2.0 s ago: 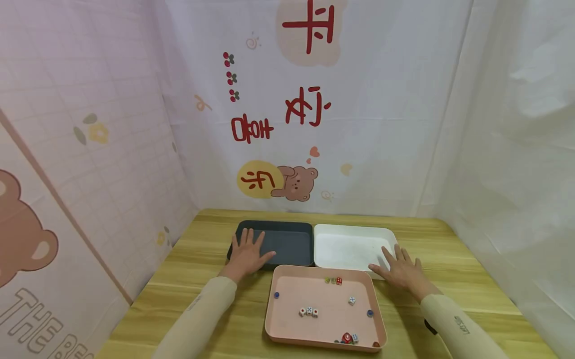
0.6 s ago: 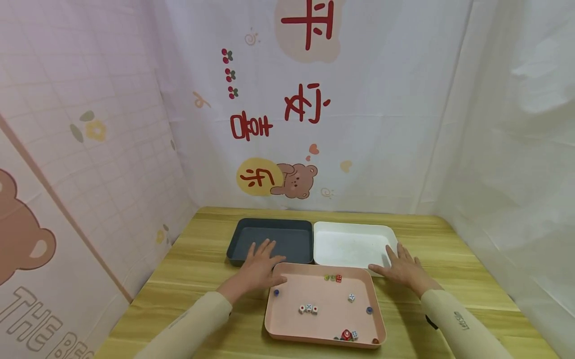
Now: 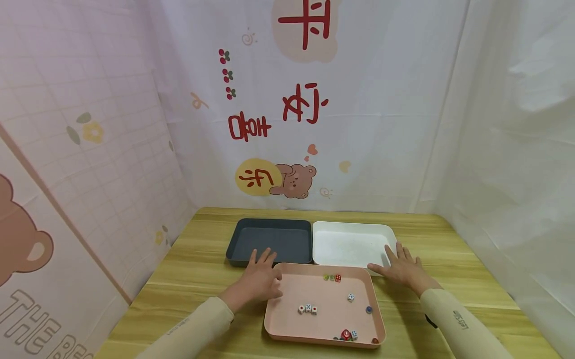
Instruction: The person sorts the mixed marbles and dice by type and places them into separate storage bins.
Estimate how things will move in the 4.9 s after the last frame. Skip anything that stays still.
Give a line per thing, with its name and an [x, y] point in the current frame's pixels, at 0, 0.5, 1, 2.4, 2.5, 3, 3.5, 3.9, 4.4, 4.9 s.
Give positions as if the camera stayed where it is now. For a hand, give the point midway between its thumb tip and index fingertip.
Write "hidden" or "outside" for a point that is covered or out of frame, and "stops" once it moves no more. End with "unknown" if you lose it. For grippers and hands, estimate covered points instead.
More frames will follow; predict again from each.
blue marble: [276, 292] [277, 292] hidden hidden hidden hidden [273, 235] stops
left hand: [281, 289] [274, 299] [277, 293] [271, 242] [270, 241] [271, 237] [271, 238] [279, 243] [291, 263] [302, 291]

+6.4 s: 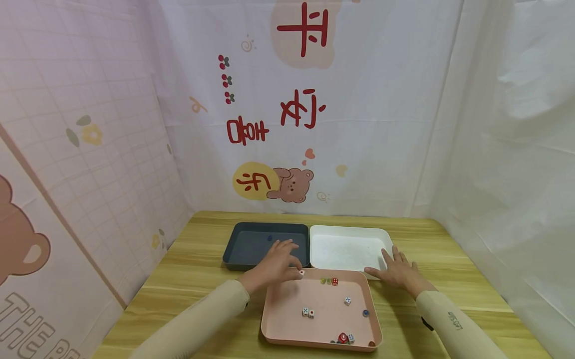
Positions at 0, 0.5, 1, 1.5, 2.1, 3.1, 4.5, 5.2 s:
white die: [302, 272] [310, 254] [317, 242] [324, 244] [321, 255] stops
left hand: [302, 277] [312, 258] [320, 248] [327, 249] [323, 247] [314, 249] [301, 307] [304, 311]

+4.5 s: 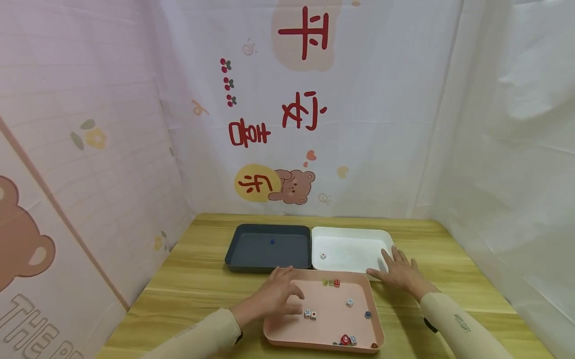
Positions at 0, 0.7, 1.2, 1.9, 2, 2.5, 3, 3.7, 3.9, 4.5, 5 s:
white die: [307, 313] [307, 313] [308, 313] [307, 309] [306, 304] [311, 273] [315, 251] [326, 245] [329, 250] [330, 258] [330, 258]
left hand: [304, 308] [306, 312] [308, 315] [307, 312] [307, 307] [312, 277] [318, 255] [330, 250] [332, 254] [330, 246] [321, 245]
right hand: [378, 262] [368, 271] [366, 272] unknown

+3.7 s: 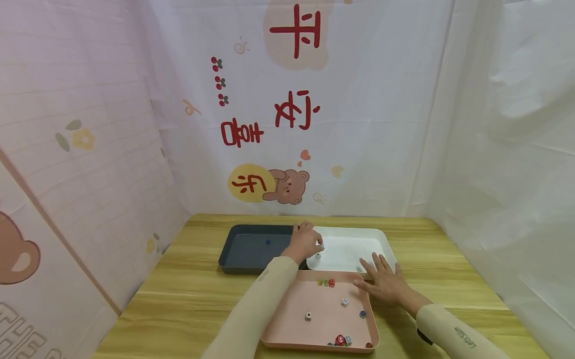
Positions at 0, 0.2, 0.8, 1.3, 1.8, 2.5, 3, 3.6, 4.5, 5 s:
white die: [321, 245] [323, 250] [325, 258] stops
left hand: [324, 250] [327, 254] [325, 246] [315, 245] [296, 255] [269, 282] unknown

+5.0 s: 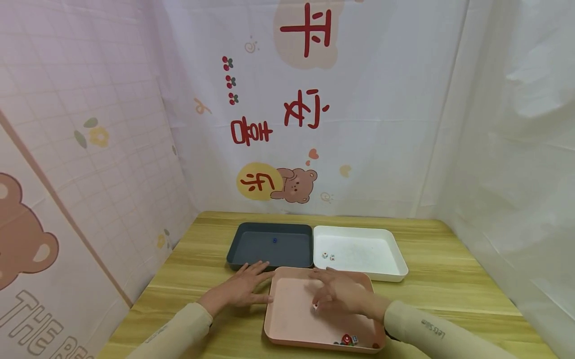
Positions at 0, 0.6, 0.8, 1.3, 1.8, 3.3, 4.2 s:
white die: [315, 306] [334, 257] [348, 252] [370, 251] [372, 264] stops
right hand: [317, 310] [337, 262] [350, 255] [371, 254] [372, 250] [348, 276] [352, 307]

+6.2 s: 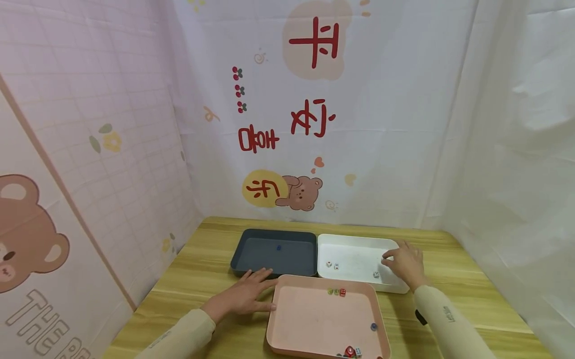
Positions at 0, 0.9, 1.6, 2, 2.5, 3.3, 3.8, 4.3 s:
red die: [342, 292] [342, 292] [342, 292] [342, 292] [342, 292] [345, 294] [345, 284] [358, 266]
right hand: [385, 263] [381, 259] [360, 261] [347, 272] [344, 291] [347, 299] [348, 289] [359, 272]

